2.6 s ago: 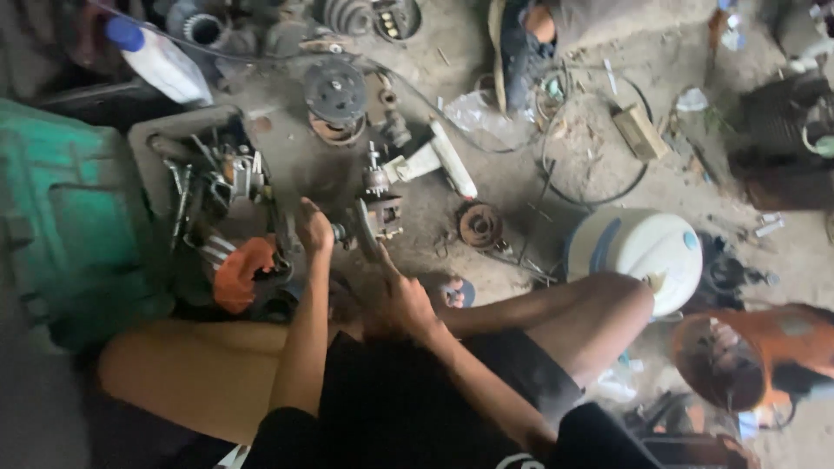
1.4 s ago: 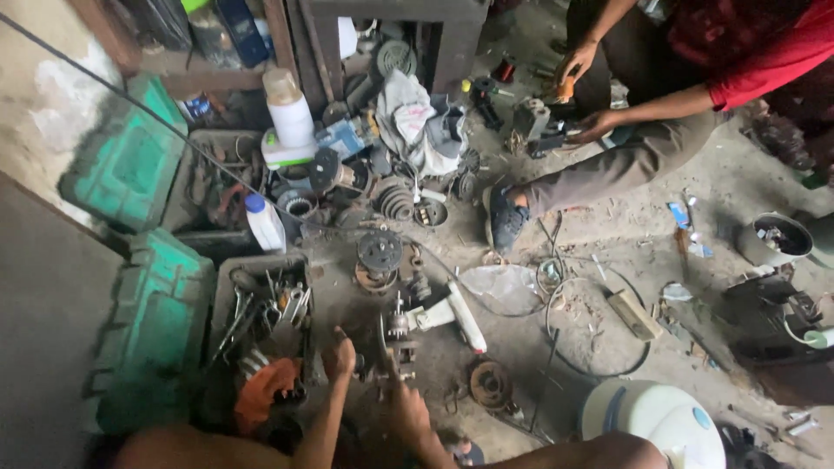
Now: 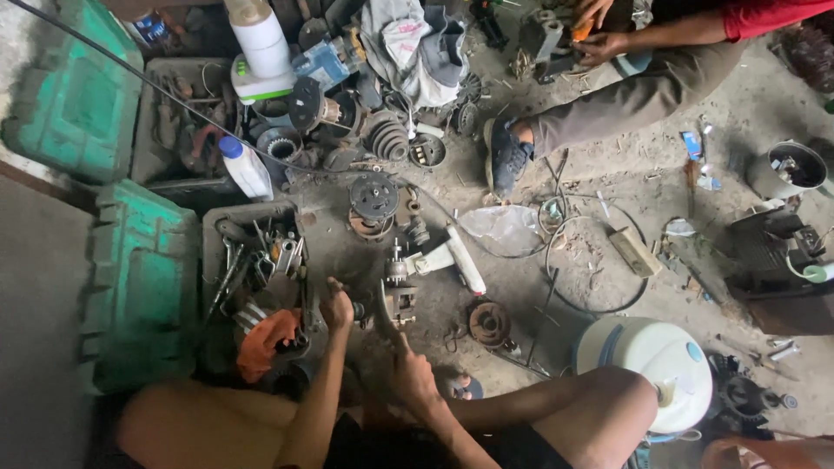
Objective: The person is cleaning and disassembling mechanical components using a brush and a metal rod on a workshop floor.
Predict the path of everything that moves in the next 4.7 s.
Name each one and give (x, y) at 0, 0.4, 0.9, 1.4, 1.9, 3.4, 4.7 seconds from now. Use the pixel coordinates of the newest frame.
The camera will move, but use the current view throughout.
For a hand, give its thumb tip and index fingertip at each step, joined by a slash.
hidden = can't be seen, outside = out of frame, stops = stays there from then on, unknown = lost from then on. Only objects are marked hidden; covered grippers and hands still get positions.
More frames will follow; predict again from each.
wire brush with yellow and black handle: (390, 323) (383, 299) (382, 294) (383, 288) (383, 286) (382, 288) (382, 310)
right hand: (388, 353)/(388, 325) (389, 334)/(386, 306) (387, 327)/(388, 300) (384, 324)/(389, 292) (383, 323)/(390, 292) (382, 325)/(393, 296) (382, 350)/(389, 320)

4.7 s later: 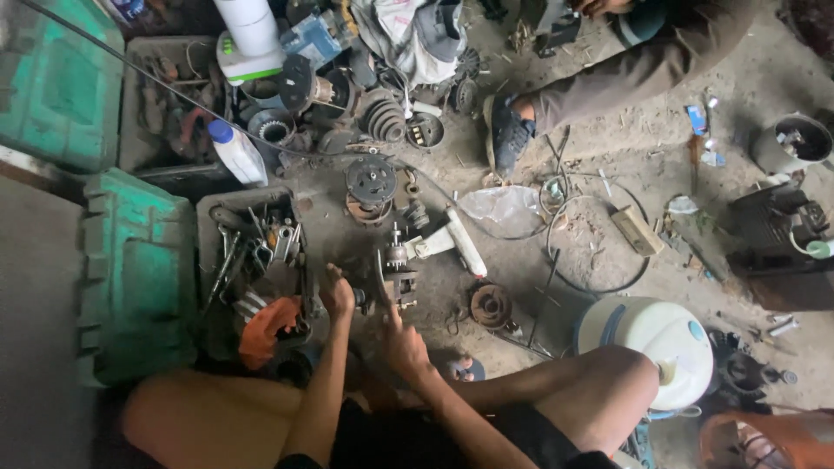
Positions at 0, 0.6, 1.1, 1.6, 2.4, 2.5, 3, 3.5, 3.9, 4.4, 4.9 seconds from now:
wire brush with yellow and black handle: (384, 290) (388, 301) (388, 299) (387, 295) (379, 259) (382, 262) (386, 277) (385, 275) (381, 259) (380, 260) (384, 254)
right hand: (385, 330)/(391, 300) (398, 344)/(396, 311) (392, 335)/(394, 303) (385, 338)/(392, 309) (381, 301)/(386, 269) (380, 310)/(388, 278) (387, 317)/(393, 288) (389, 314)/(397, 283) (385, 309)/(392, 269) (383, 311)/(389, 272) (387, 298)/(388, 268)

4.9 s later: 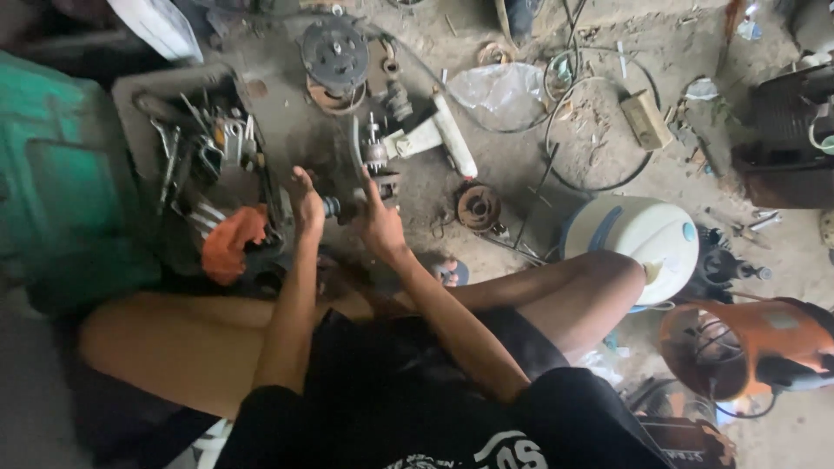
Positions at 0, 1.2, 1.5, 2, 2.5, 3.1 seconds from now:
wire brush with yellow and black handle: (357, 160) (386, 209) (376, 179) (380, 187) (378, 194) (378, 210)
left hand: (292, 166)/(294, 167) (301, 167)/(308, 173) (299, 160)/(300, 166) (346, 180)/(324, 174) (318, 172)/(327, 174) (312, 167)/(324, 168)
right hand: (362, 212)/(362, 178) (389, 248)/(394, 218) (383, 229)/(383, 196) (385, 235)/(386, 206) (381, 238)/(383, 208) (383, 258)/(385, 226)

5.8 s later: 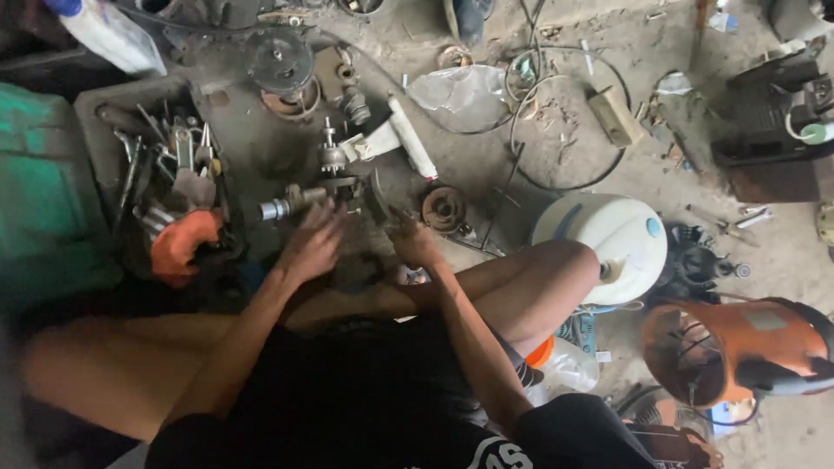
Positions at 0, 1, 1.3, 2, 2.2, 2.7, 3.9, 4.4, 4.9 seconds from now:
wire brush with yellow and black handle: (384, 205) (390, 192) (384, 195) (358, 204) (334, 230) (329, 221) (306, 170) (312, 178) (345, 208)
metal pump assembly with rotor: (328, 190) (328, 190) (328, 190) (345, 195) (350, 198) (349, 192) (342, 187) (345, 195) (349, 201)
left hand: (354, 254)/(346, 230) (357, 255)/(352, 244) (361, 254)/(354, 224) (286, 169)/(276, 182) (273, 189)/(280, 197) (260, 177)/(280, 183) (250, 175)/(276, 181) (252, 177)/(276, 182) (267, 186)/(278, 189)
right hand: (394, 233)/(395, 212) (400, 228)/(400, 201) (398, 232)/(395, 224) (371, 272)/(376, 225) (356, 280)/(350, 238) (337, 268)/(335, 242) (322, 213)/(317, 182) (327, 221)/(323, 191) (345, 249)/(377, 221)

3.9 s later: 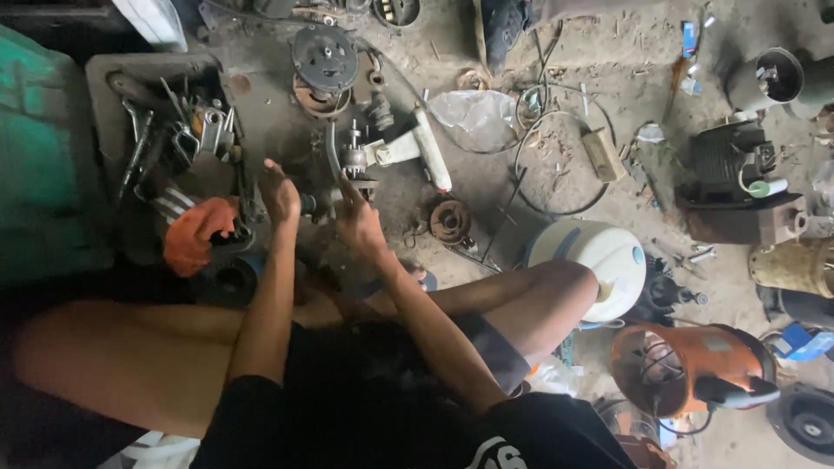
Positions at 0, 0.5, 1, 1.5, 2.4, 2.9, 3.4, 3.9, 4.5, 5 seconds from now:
wire brush with yellow and black handle: (334, 167) (339, 176) (370, 214) (434, 216) (335, 217) (341, 221) (364, 228) (404, 232) (413, 240) (401, 242)
metal pump assembly with rotor: (349, 188) (350, 196) (348, 202) (353, 206) (353, 206) (353, 206) (353, 206) (353, 206) (342, 206) (345, 206)
left hand: (262, 161)/(281, 170) (264, 163)/(282, 172) (273, 174)/(279, 179) (401, 241)/(389, 237) (315, 232)/(301, 220) (326, 236)/(318, 224) (345, 247)/(340, 233) (372, 254)/(372, 247) (298, 221)/(281, 203) (300, 215)/(285, 208)
right hand: (343, 212)/(342, 180) (345, 220)/(344, 190) (363, 251)/(391, 228) (396, 265)/(428, 212) (409, 253)/(411, 237) (408, 260)/(409, 245) (394, 276)/(391, 253) (384, 270)/(383, 254) (391, 263)/(394, 257) (385, 268)/(383, 266)

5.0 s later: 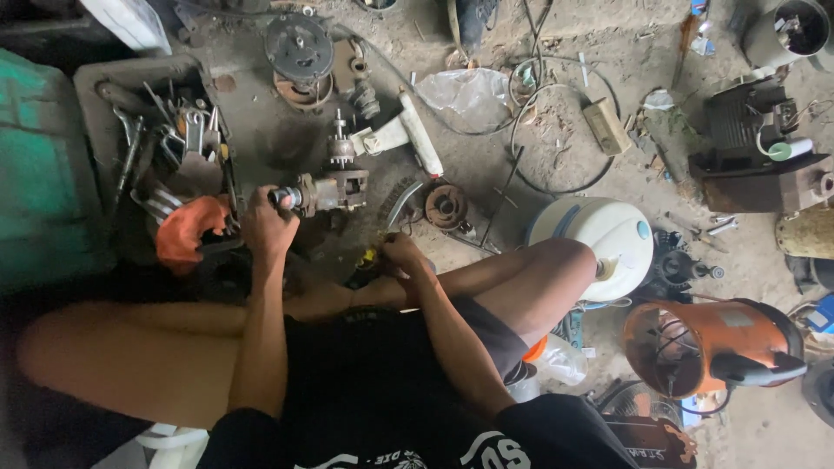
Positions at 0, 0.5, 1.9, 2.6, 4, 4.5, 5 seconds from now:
metal pump assembly with rotor: (335, 186) (335, 188) (369, 186) (320, 198) (332, 182) (326, 188) (338, 185)
left hand: (288, 199)/(272, 193) (284, 203)/(273, 193) (367, 209)/(349, 200) (342, 193)/(318, 190) (370, 204)/(348, 180) (362, 206)/(344, 174) (365, 208)/(353, 181)
right hand: (383, 246)/(382, 245) (381, 238)/(389, 239) (406, 180)/(410, 181) (352, 207)/(372, 169) (370, 234)/(373, 207) (435, 223)/(434, 222) (472, 242)/(491, 244)

